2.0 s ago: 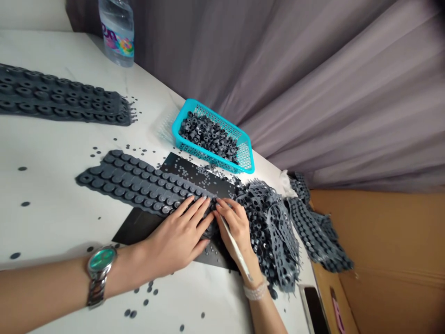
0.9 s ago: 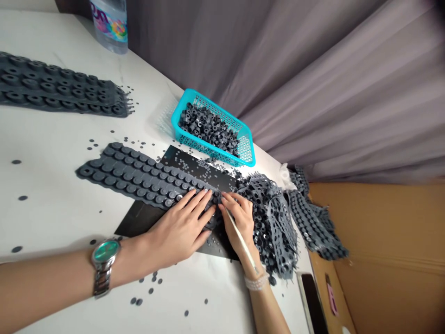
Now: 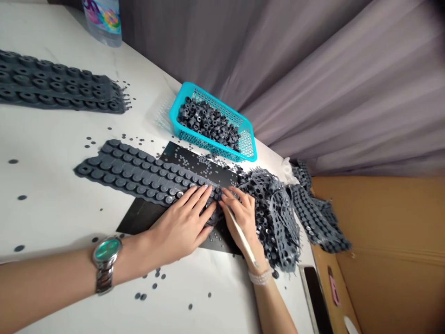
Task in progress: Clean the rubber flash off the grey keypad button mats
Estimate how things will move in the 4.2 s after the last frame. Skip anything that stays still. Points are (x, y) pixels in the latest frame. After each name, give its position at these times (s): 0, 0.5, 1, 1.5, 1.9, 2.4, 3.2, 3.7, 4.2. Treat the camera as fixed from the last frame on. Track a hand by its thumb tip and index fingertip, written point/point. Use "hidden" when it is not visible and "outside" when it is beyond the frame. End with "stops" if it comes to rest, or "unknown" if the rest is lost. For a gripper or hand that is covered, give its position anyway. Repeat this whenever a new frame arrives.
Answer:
long thin white trimming tool: (241, 235) (237, 224) (242, 248) (230, 248) (241, 245) (230, 247) (238, 238) (237, 217) (235, 245)
right hand: (225, 202)/(222, 198) (233, 194)/(228, 190) (221, 211)/(217, 208) (224, 208)/(217, 203) (226, 207)/(222, 204) (219, 212)/(213, 205) (217, 201)/(213, 198) (230, 190)/(225, 188) (214, 209)/(210, 207)

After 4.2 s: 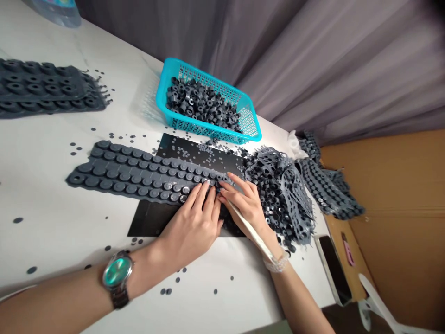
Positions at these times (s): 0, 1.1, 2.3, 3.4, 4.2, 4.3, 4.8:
long thin white trimming tool: (250, 229) (244, 217) (242, 226) (263, 211) (280, 196) (281, 196) (284, 196)
right hand: (223, 197)/(219, 196) (217, 188)/(211, 185) (223, 190)/(215, 186) (234, 179)/(228, 175) (250, 173)/(246, 170) stops

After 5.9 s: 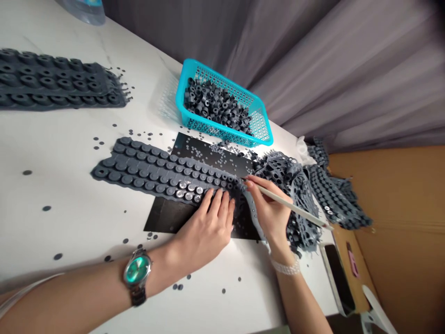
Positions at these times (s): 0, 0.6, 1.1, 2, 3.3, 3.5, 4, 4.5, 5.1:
long thin white trimming tool: (291, 206) (264, 218) (260, 229) (249, 232) (270, 199) (263, 223) (250, 229) (253, 226) (268, 206)
right hand: (249, 183)/(248, 178) (234, 194)/(231, 191) (238, 198)/(234, 195) (231, 197)/(223, 196) (243, 173)/(239, 173) (231, 193)/(227, 193) (234, 187)/(228, 188) (226, 198)/(222, 200) (245, 177)/(241, 178)

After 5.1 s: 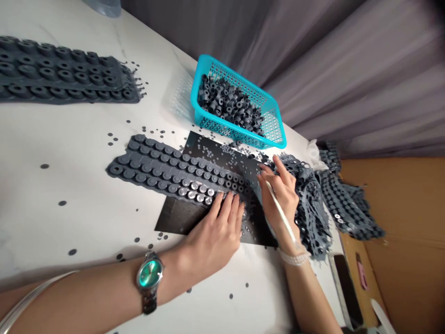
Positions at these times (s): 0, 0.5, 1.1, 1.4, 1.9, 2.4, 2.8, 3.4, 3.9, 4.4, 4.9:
long thin white trimming tool: (281, 212) (260, 220) (272, 198) (264, 229) (252, 216) (259, 217) (259, 215) (266, 208) (255, 225) (257, 223) (275, 193)
left hand: (239, 230)/(242, 203) (240, 229)/(239, 205) (240, 230)/(243, 204) (238, 230)/(238, 208) (239, 230)/(241, 205) (241, 230)/(240, 205) (241, 229)/(239, 206) (241, 230)/(242, 205) (238, 230)/(237, 211) (238, 231)/(238, 210) (239, 229)/(244, 205)
right hand: (257, 180)/(253, 181) (229, 188)/(226, 189) (247, 169)/(242, 169) (230, 196)/(226, 198) (239, 181)/(231, 181) (227, 184)/(222, 185) (224, 186)/(218, 186) (234, 177)/(231, 178) (225, 194)/(218, 195) (224, 193)/(218, 194) (250, 163)/(248, 163)

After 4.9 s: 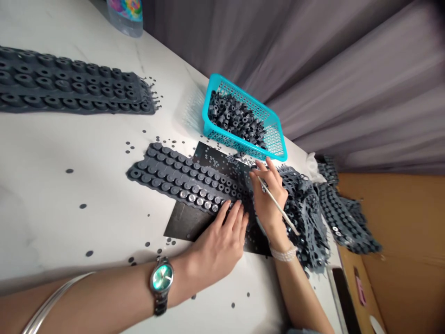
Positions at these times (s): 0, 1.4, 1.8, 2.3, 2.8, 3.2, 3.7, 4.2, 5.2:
long thin white trimming tool: (277, 204) (246, 220) (261, 200) (249, 225) (272, 201) (245, 219) (257, 193) (252, 235) (251, 227)
left hand: (241, 238)/(246, 214) (217, 216)/(221, 196) (216, 218)/(221, 196) (217, 218)/(221, 197) (217, 218)/(221, 197) (218, 220)/(221, 197) (218, 221)/(222, 197) (218, 221)/(219, 199) (220, 224)/(221, 199)
right hand: (254, 174)/(251, 174) (225, 189)/(221, 188) (246, 176)/(240, 178) (226, 191)/(221, 190) (250, 172)/(246, 172) (220, 186)/(215, 186) (243, 171)/(237, 171) (225, 199)/(220, 199) (224, 192)/(218, 192)

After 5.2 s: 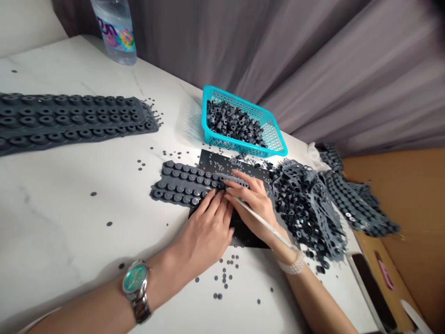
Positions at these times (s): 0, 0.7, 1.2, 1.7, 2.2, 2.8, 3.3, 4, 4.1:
long thin white trimming tool: (264, 223) (274, 220) (263, 228) (288, 209) (267, 227) (275, 205) (266, 230) (256, 236) (266, 238)
right hand: (233, 194)/(228, 194) (245, 183)/(241, 186) (232, 198)/(228, 199) (256, 178)/(250, 178) (232, 198)/(229, 199) (254, 177)/(248, 178) (232, 200)/(228, 200) (233, 201)/(224, 199) (238, 199)/(229, 197)

